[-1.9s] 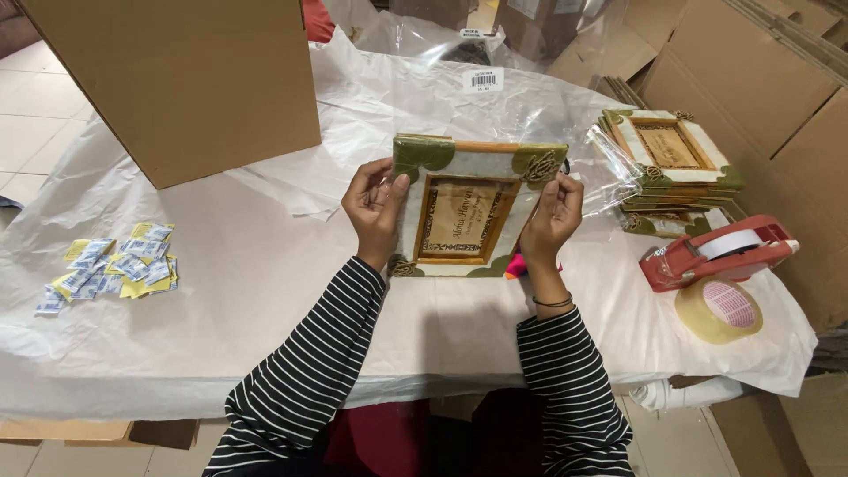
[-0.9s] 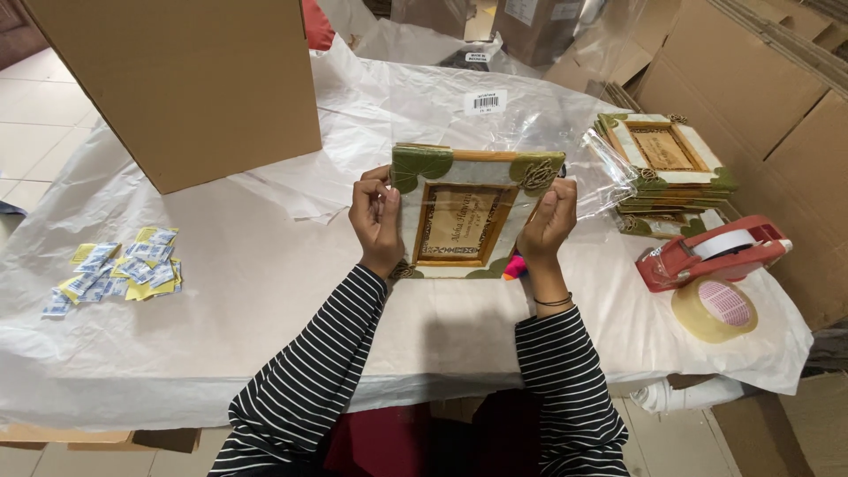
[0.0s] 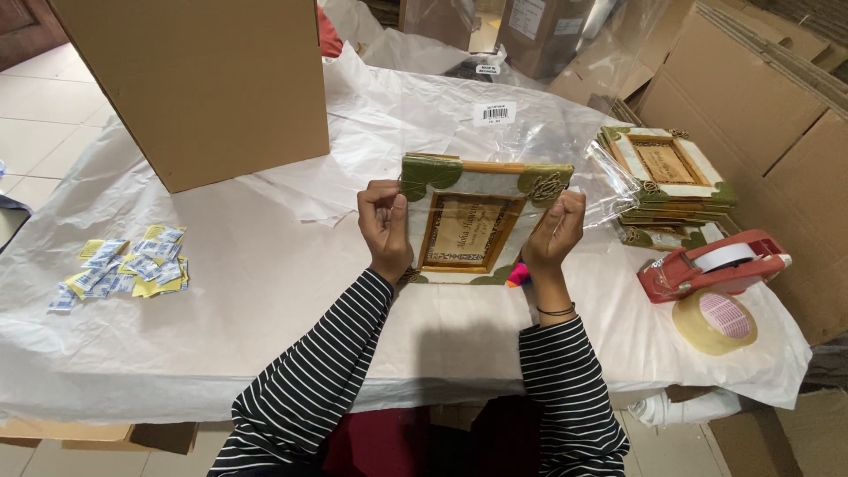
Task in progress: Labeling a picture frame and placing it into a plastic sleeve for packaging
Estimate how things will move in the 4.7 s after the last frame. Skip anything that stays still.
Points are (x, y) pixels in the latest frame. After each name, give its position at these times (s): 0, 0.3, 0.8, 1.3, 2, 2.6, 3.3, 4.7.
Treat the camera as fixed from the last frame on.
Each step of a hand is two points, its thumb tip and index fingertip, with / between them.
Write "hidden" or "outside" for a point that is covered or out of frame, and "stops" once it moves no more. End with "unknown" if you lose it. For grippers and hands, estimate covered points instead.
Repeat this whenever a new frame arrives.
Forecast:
clear plastic sleeve with barcode label: (496, 101) (494, 102) (496, 102) (499, 104) (500, 107) (505, 110) (527, 111) (532, 112)
left hand: (397, 196)/(395, 197) (394, 196)/(392, 205) (395, 197)/(393, 206) (396, 197)/(393, 179) (395, 193)/(407, 194) (396, 194)/(407, 200) (405, 182)/(414, 163) (400, 199)/(410, 181)

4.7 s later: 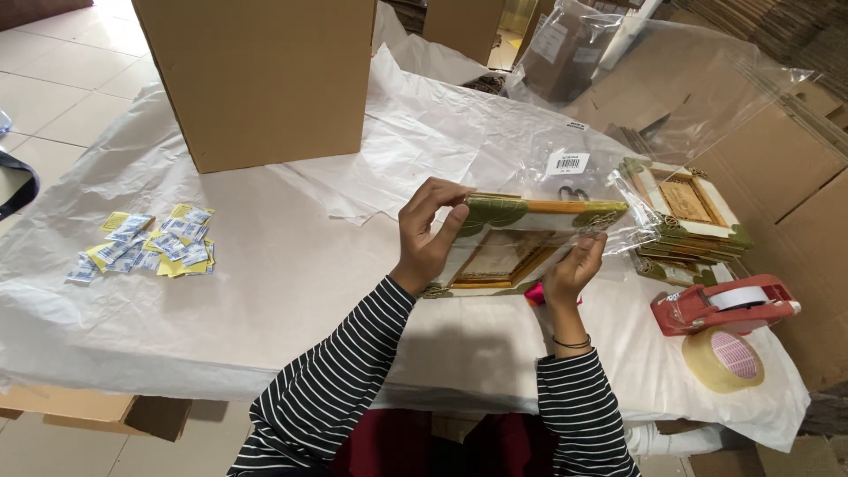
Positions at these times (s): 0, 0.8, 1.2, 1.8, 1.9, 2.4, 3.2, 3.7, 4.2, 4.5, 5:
green and white picture frame: (511, 249) (512, 248) (514, 248) (515, 249) (516, 250) (513, 248) (522, 248) (524, 248) (524, 249) (519, 247) (529, 276)
clear plastic sleeve with barcode label: (590, 135) (594, 137) (594, 138) (598, 142) (597, 143) (589, 137) (587, 145) (590, 145) (592, 146) (591, 139) (553, 156)
left hand: (461, 204)/(472, 187) (463, 205)/(470, 191) (463, 208)/(470, 193) (463, 210)/(472, 204) (462, 210)/(471, 206) (467, 212)/(470, 196) (470, 218)/(470, 199) (472, 220)/(472, 202) (474, 221)/(473, 205) (465, 220)/(478, 197) (465, 245)/(494, 202)
right hand: (593, 241)/(575, 242) (585, 240)/(567, 243) (585, 245)/(568, 243) (577, 248)/(593, 236) (575, 245)/(591, 235) (585, 236)/(584, 212) (585, 241)/(587, 213) (588, 241)/(588, 212) (589, 242)/(592, 211) (587, 230)/(575, 208) (582, 224)/(562, 230)

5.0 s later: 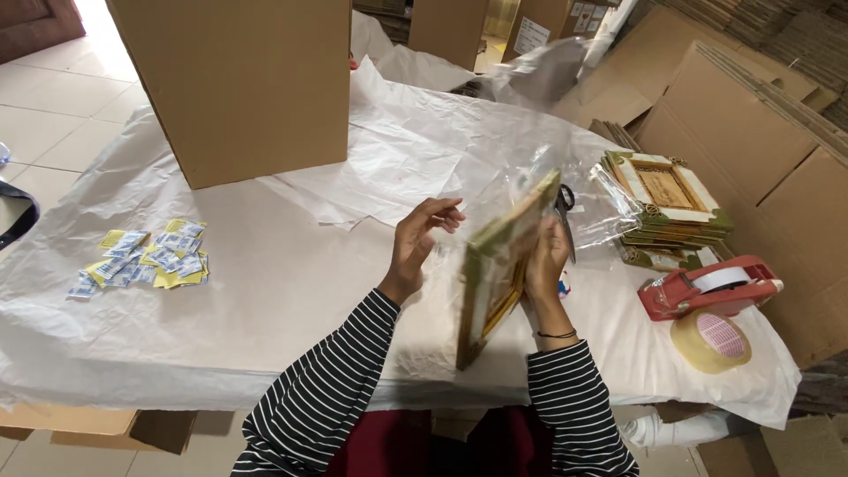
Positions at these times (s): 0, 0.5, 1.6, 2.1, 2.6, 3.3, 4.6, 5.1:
green and white picture frame: (504, 269) (479, 266) (465, 460) (521, 390) (492, 375) (484, 405) (511, 418) (540, 424)
clear plastic sleeve with barcode label: (517, 152) (462, 174) (434, 270) (369, 273) (361, 294) stops
left hand: (429, 239)/(459, 198) (418, 201)/(435, 178) (380, 262)/(399, 261) (373, 319)/(311, 287) (438, 416)/(423, 371) outside/(435, 432) (405, 385)/(395, 355) (387, 365)/(385, 349)
right hand: (549, 215)/(532, 223) (532, 220)/(536, 216) (527, 429)/(520, 397) (581, 435)/(581, 422) (518, 433)/(532, 414) (557, 422)/(542, 419) (557, 471)/(551, 459) outside/(561, 447)

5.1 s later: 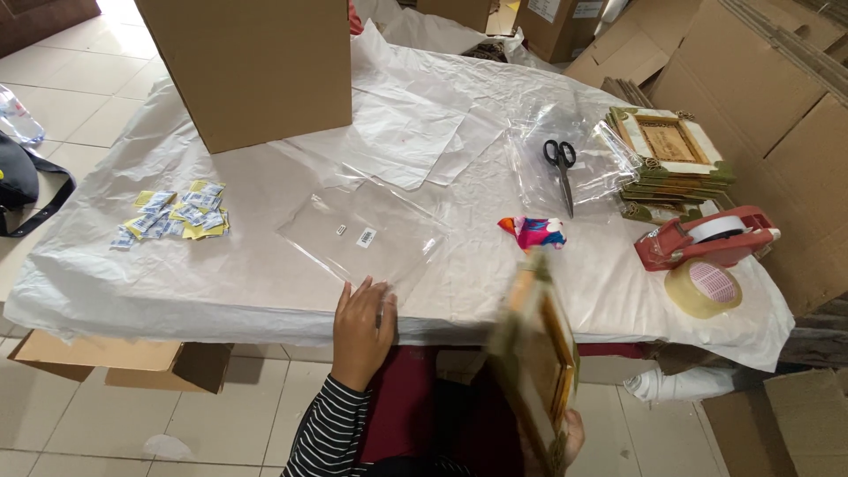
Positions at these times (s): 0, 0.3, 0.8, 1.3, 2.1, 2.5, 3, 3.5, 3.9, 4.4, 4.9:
green and white picture frame: (537, 364) (602, 378) (539, 372) (476, 378) (487, 340) (481, 340) (468, 342) (467, 337) (474, 329) (475, 327) (477, 319)
clear plastic sleeve with barcode label: (367, 238) (370, 235) (373, 236) (380, 243) (385, 247) (381, 246) (370, 245) (376, 239) (392, 217) (390, 215) (388, 210)
left hand: (392, 301)/(390, 288) (376, 294)/(383, 290) (369, 291)/(370, 284) (381, 305)/(377, 295) (407, 328)/(413, 322) (355, 315)/(338, 317) (385, 296)/(346, 264) (385, 308)/(344, 255) (418, 300)/(333, 250) (423, 310)/(385, 246) (416, 306)/(390, 250)
right hand: (569, 408)/(555, 384) (588, 411)/(580, 380) (570, 414)/(564, 410) (532, 408)/(523, 408) (521, 390)/(522, 367) (516, 387)/(513, 369) (502, 387)/(505, 364) (510, 432)/(495, 417) (507, 386)/(504, 365) (507, 389)/(505, 371) (510, 385)/(509, 380)

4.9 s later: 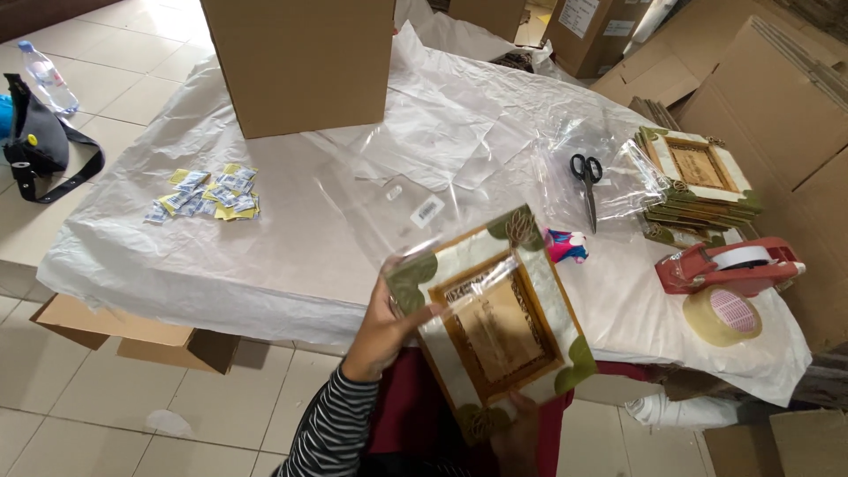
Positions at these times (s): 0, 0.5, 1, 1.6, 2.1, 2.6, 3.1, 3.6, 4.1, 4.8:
green and white picture frame: (492, 325) (485, 209) (483, 234) (483, 239) stops
clear plastic sleeve with barcode label: (419, 209) (469, 83) (510, 117) (534, 126) (539, 133) (533, 137) (527, 141) (528, 145) (528, 160) (520, 171)
left hand: (439, 306)/(415, 249) (451, 203)/(444, 141) (458, 219)/(466, 177) (457, 231)/(475, 188) (458, 233)/(478, 192) (430, 210)/(443, 195) (429, 215)/(438, 193) (433, 218)/(439, 192) (426, 223)/(432, 199) (426, 232)/(433, 212)
right hand: (516, 393)/(515, 389) (473, 274)/(486, 258) (582, 193)/(582, 183) (571, 222)/(568, 223) (576, 223)/(561, 221) (568, 224)/(551, 221) (560, 234)/(545, 228) (562, 231)/(547, 215) (560, 235)/(542, 240) (555, 237)/(540, 219)

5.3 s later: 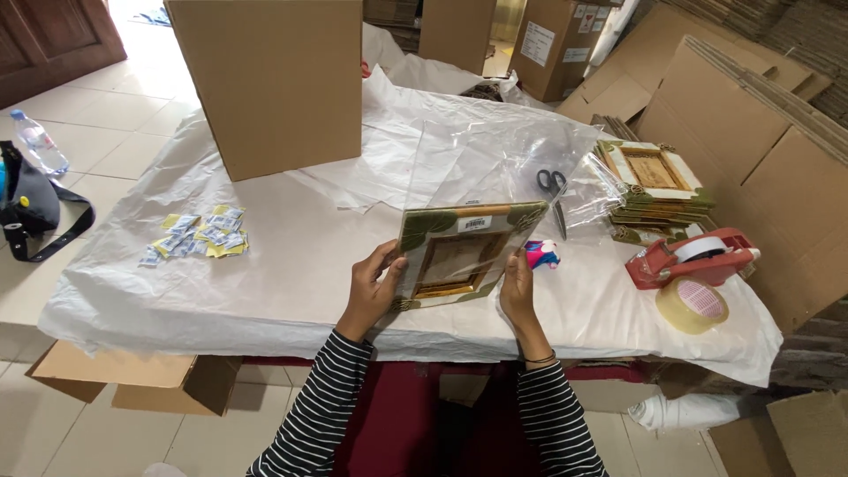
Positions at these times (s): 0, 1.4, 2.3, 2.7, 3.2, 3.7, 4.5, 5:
green and white picture frame: (462, 257) (458, 247) (457, 248) (453, 242) (451, 267) (450, 279) (446, 275) (440, 274)
clear plastic sleeve with barcode label: (480, 204) (464, 221) (462, 226) (454, 225) (449, 251) (449, 266) (444, 262) (439, 262)
left hand: (401, 259)/(404, 243) (399, 270)/(404, 253) (394, 274)/(400, 256) (393, 267)/(398, 253) (408, 285)/(408, 261) (416, 351)/(410, 282) (412, 340)/(403, 301) (415, 345)/(406, 297)
right hand: (517, 262)/(503, 253) (503, 269)/(491, 261) (498, 269)/(489, 272) (497, 267)/(490, 252) (483, 317)/(494, 280) (485, 344)/(492, 293) (479, 340)/(487, 300) (447, 310)/(433, 287)

